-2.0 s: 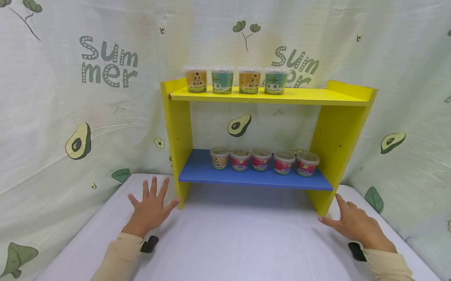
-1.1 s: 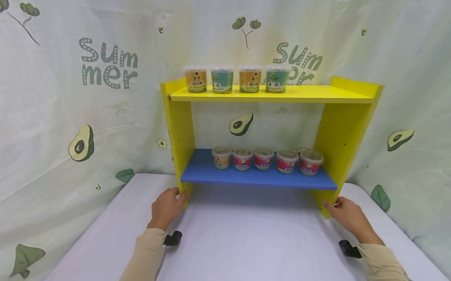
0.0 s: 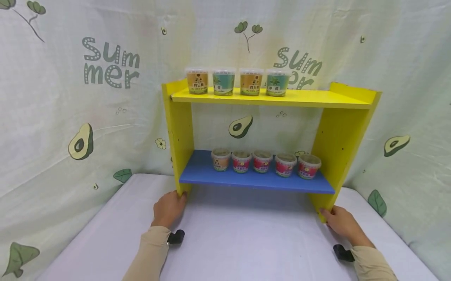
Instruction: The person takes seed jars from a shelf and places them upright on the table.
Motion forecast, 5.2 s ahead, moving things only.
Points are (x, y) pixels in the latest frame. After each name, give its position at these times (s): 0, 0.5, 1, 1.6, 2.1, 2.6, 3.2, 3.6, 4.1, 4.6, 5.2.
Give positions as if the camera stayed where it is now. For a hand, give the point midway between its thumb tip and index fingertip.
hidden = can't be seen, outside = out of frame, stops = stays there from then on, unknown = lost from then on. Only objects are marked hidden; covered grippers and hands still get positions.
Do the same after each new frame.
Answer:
left hand: (180, 201) (180, 202) (179, 204) (178, 209) (178, 209) (178, 210) (178, 190) (173, 177) (181, 188) (187, 179) (186, 179)
right hand: (327, 214) (329, 215) (330, 217) (333, 227) (335, 229) (336, 230) (333, 222) (333, 223) (333, 223) (333, 223) (334, 219)

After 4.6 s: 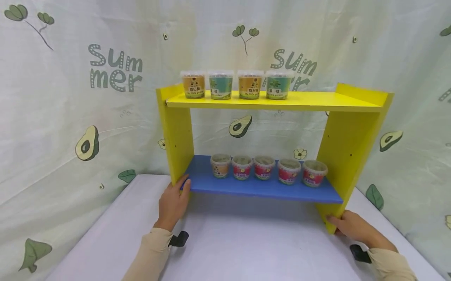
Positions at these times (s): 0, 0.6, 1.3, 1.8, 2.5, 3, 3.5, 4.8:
right hand: (334, 223) (335, 219) (344, 205) (350, 198) (367, 180) (373, 157) (367, 137) (355, 70)

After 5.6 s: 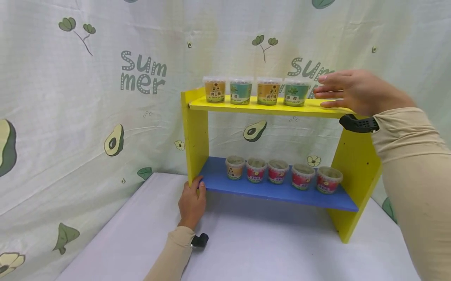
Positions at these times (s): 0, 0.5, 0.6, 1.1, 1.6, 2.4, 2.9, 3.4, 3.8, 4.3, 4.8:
teal-label seed jar: (296, 93) (296, 93) (296, 93) (296, 92) (295, 92) (301, 90) (303, 86) (312, 82) (319, 83) (320, 84) (326, 89)
right hand: (322, 81) (306, 82) (306, 82) (299, 85) (296, 86) (304, 81) (307, 78) (319, 73) (326, 73) (328, 74) (336, 77)

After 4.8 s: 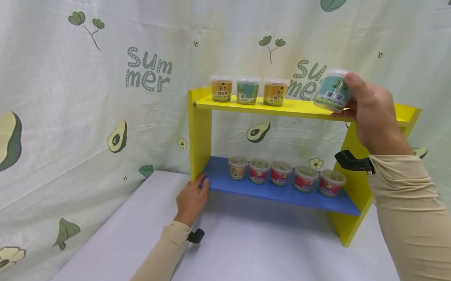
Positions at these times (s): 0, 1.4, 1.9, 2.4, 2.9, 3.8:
teal-label seed jar: (334, 91) (296, 157) (273, 176) (255, 188) (241, 198) (226, 215)
right hand: (345, 79) (304, 150) (279, 170) (260, 183) (244, 193) (229, 212)

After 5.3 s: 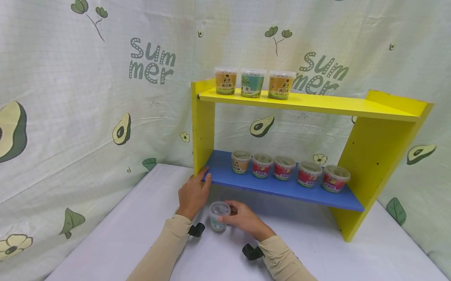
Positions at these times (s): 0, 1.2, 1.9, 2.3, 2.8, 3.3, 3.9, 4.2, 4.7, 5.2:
right hand: (221, 213) (220, 214) (224, 211) (229, 208) (234, 204) (240, 197) (241, 197) (242, 196) (244, 194) (246, 195)

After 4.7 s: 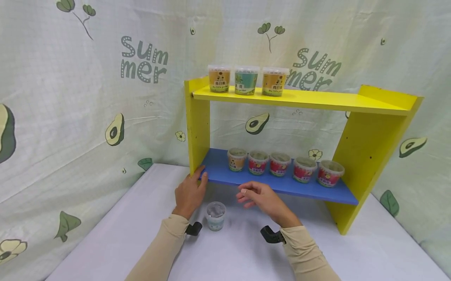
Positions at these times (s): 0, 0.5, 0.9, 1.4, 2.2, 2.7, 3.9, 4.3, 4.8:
right hand: (241, 192) (243, 193) (248, 189) (259, 174) (268, 156) (279, 136) (300, 69) (294, 66) (285, 64)

